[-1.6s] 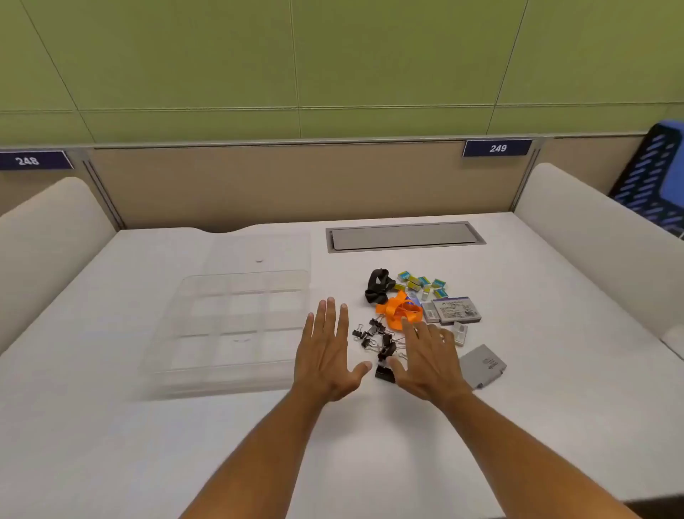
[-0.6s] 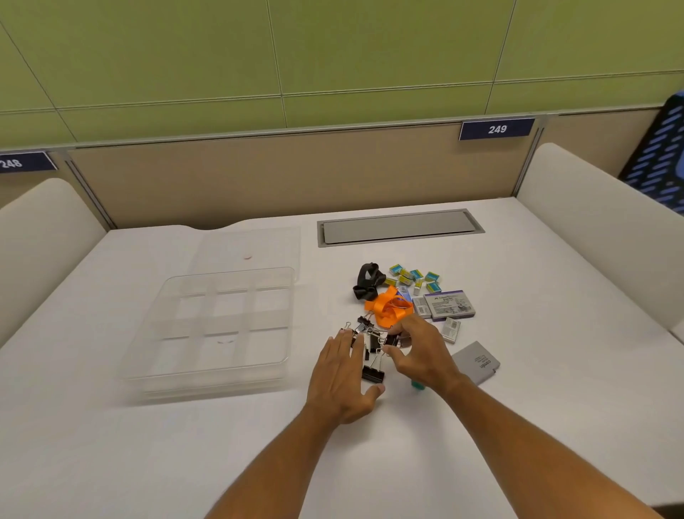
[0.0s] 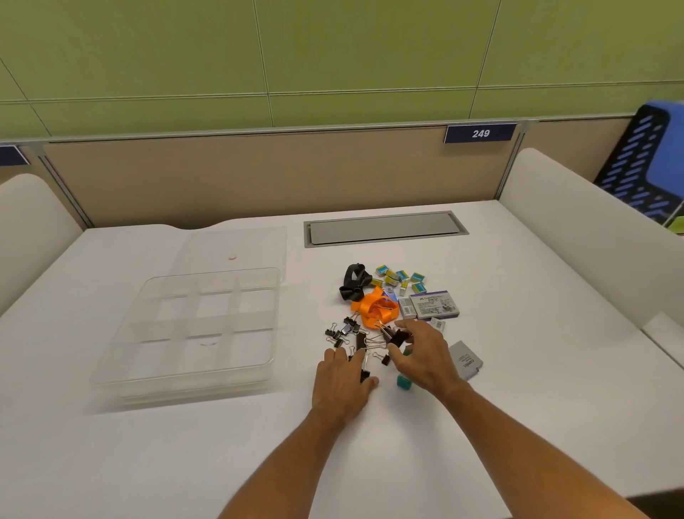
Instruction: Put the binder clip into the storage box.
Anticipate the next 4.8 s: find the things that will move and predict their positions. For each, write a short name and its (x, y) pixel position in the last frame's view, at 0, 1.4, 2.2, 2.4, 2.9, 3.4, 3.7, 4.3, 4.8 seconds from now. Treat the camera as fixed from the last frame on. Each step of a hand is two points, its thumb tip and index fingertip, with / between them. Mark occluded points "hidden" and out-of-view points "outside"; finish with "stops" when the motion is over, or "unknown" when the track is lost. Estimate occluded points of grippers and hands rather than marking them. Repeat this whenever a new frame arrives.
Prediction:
large black binder clips: (364, 375) (362, 343) (355, 330) (343, 320) (269, 317) (164, 326) (148, 339) (167, 354) (152, 349)
large black binder clips: (398, 337) (392, 332) (398, 313) (381, 308) (304, 308) (216, 315) (199, 319) (192, 318) (151, 342)
left hand: (375, 373)/(359, 344) (365, 356)/(362, 323) (366, 333)/(349, 321) (354, 323)/(337, 316) (271, 322)/(260, 315) (163, 330)/(154, 328) (145, 343)/(136, 339) (166, 361)/(162, 344) (116, 340)/(114, 313)
right hand: (387, 347)/(394, 324) (389, 345)/(385, 325) (384, 320)/(390, 302) (368, 313)/(374, 304) (288, 315)/(298, 295) (202, 324)/(216, 304) (185, 327)/(199, 309) (174, 328)/(189, 308) (136, 349)/(146, 327)

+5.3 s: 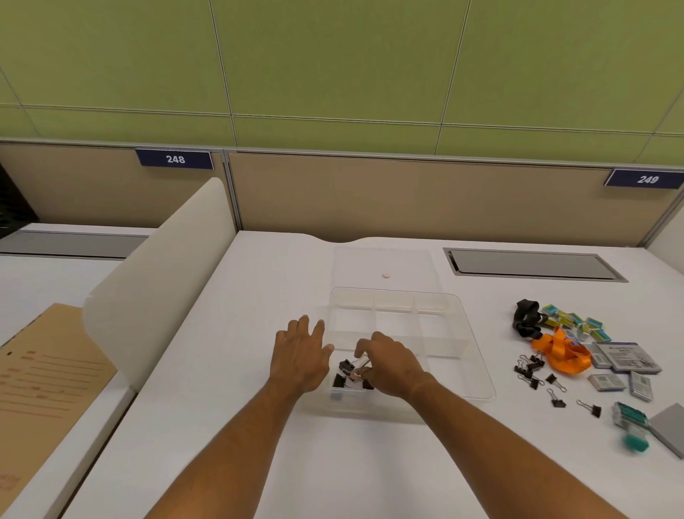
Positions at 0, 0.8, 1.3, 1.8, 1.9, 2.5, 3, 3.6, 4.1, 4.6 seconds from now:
bunch of small black binder clips: (558, 401) (558, 401) (558, 401) (558, 401) (558, 401) (558, 401) (545, 387) (530, 370) (528, 377) (536, 381)
bunch of small black binder clips: (593, 410) (593, 410) (593, 410) (593, 410) (593, 410) (594, 411) (600, 396) (568, 387) (550, 381) (562, 379)
left hand: (330, 340)/(319, 316) (369, 349)/(347, 304) (437, 360)/(414, 312) (515, 372)/(487, 322) (529, 376)/(499, 326) (573, 406)/(542, 357) (582, 413)/(568, 395) (548, 401)/(547, 387) (535, 385)/(524, 372) (536, 386)/(532, 374)
right hand: (356, 371)/(356, 352) (381, 364)/(395, 323) (460, 368)/(480, 328) (543, 380)/(555, 342) (556, 386)/(567, 348) (600, 416)/(596, 397) (599, 397)/(590, 387) (580, 382)/(568, 386) (551, 381)/(548, 382) (568, 366)/(566, 374)

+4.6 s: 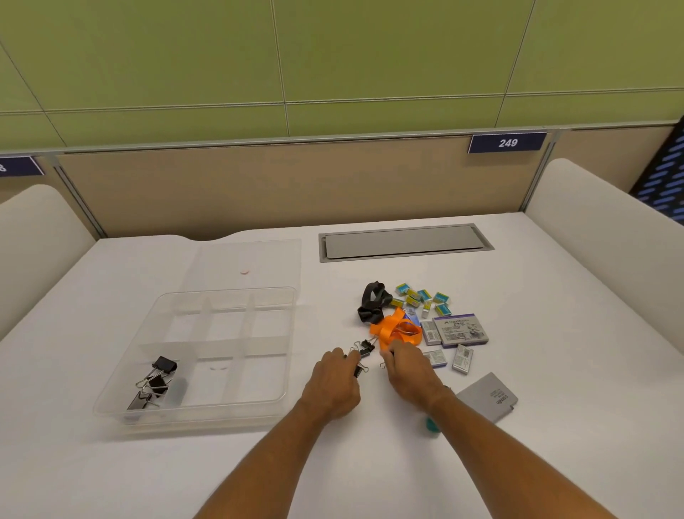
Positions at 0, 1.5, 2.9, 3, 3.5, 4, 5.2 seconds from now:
bunch of small black binder clips: (358, 368) (345, 353) (342, 351) (341, 354) (262, 344) (158, 362) (129, 391)
bunch of small black binder clips: (384, 363) (352, 369) (367, 344) (367, 347) (295, 335) (234, 340) (146, 373)
left hand: (350, 375)/(354, 362) (335, 341)/(328, 353) (332, 353)/(324, 353) (330, 352)/(322, 353) (255, 348)/(249, 350) (152, 363)/(146, 365) (114, 360)/(126, 341)
right hand: (384, 349)/(387, 357) (342, 378)/(351, 367) (374, 348)/(369, 356) (369, 347)/(360, 349) (305, 342)/(289, 334) (246, 346)/(230, 340) (158, 374)/(140, 355)

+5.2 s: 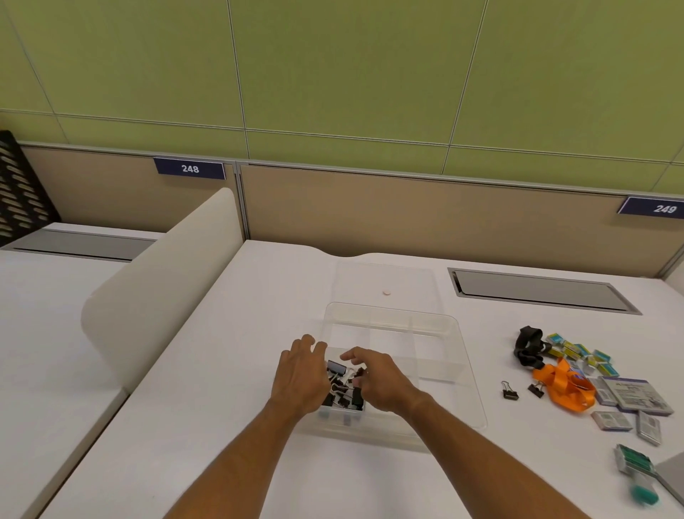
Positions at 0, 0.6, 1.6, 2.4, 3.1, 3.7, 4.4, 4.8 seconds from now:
bunch of small black binder clips: (354, 376) (348, 390) hidden hidden hidden hidden hidden hidden
small black binder clip: (510, 393) (510, 393) (510, 393) (513, 384) (525, 380) (438, 348) (354, 374) hidden
small black binder clip: (535, 390) (535, 390) hidden hidden (540, 371) (477, 349) (390, 356) (359, 358)
left hand: (321, 358)/(324, 341) (340, 366)/(333, 334) (487, 381)/(467, 332) (528, 401)/(516, 387) (516, 378)/(518, 370) (436, 350)/(434, 338) (346, 369)/(345, 356) (335, 362)/(332, 333)
right hand: (362, 379)/(343, 358) (361, 379)/(356, 351) (498, 384)/(514, 349) (547, 403)/(529, 384) (544, 371)/(536, 363) (481, 352)/(472, 343) (393, 362)/(386, 347) (373, 366)/(364, 343)

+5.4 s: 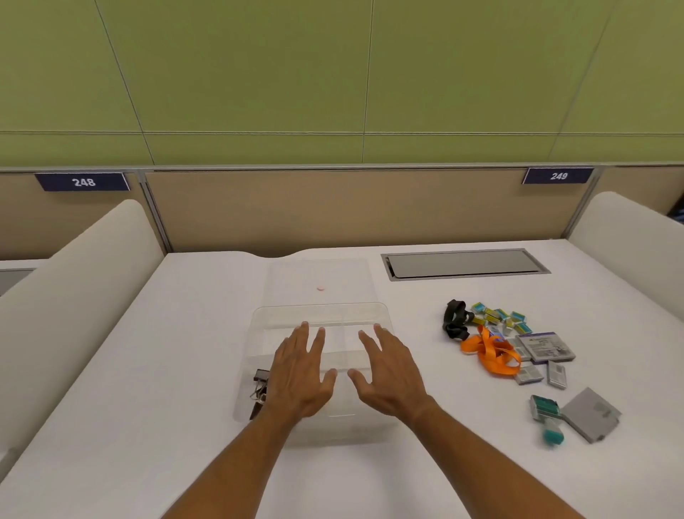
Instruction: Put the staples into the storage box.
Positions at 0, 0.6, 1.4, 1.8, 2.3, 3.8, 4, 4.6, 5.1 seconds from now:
small white and blue staple boxes: (557, 375) (557, 375) (557, 375) (557, 375) (572, 371) (528, 346) (532, 341) (547, 326) (495, 330)
small white and blue staple boxes: (528, 375) (528, 375) (528, 375) (528, 375) (539, 374) hidden (514, 319) (507, 306) (457, 321)
left hand: (341, 364)/(324, 322) (448, 368)/(431, 321) (503, 382)/(484, 335) (516, 385)/(498, 343) (539, 381)/(532, 360) (509, 332)/(493, 313) (514, 320)/(501, 304) (506, 306)/(493, 302) (453, 321)/(443, 322)
right hand: (353, 367)/(366, 327) (453, 373)/(473, 337) (522, 378)/(543, 350) (558, 386)/(558, 365) (559, 380)/(566, 356) (521, 353)/(528, 334) (523, 348)/(531, 331) (546, 342)/(541, 321) (486, 328)/(489, 325)

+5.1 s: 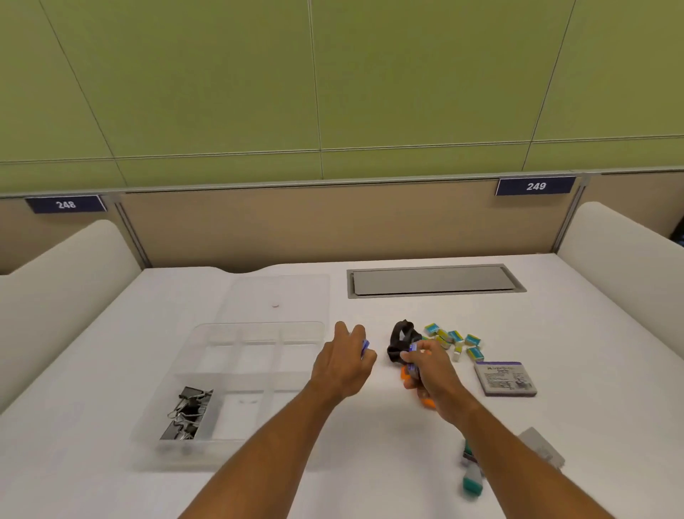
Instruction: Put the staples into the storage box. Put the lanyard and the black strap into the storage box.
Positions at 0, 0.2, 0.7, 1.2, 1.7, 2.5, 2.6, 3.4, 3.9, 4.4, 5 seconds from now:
small white and blue staple boxes: (413, 356) (379, 352) (310, 351) (279, 361) (281, 343) (286, 342) (282, 341) (256, 353) stops
small white and blue staple boxes: (364, 346) (332, 351) (261, 360) (234, 361) (255, 348) (266, 353) (261, 353) (256, 369) stops
left hand: (368, 345)/(360, 345) (334, 350)/(326, 350) (254, 360)/(250, 359) (231, 363)/(227, 348) (252, 349)/(250, 339) (267, 358)/(266, 331) (260, 349)/(258, 324) (229, 333)/(231, 316) (230, 334)/(229, 310) (276, 371)/(269, 325) (342, 398)/(335, 346)
right hand: (406, 354)/(410, 351) (371, 356)/(371, 354) (295, 356)/(296, 360) (265, 365)/(265, 365) (270, 347)/(270, 343) (266, 344)/(275, 332) (262, 344)/(273, 330) (238, 360)/(243, 339) (251, 338)/(263, 317) (295, 384)/(327, 348) (367, 401)/(406, 373)

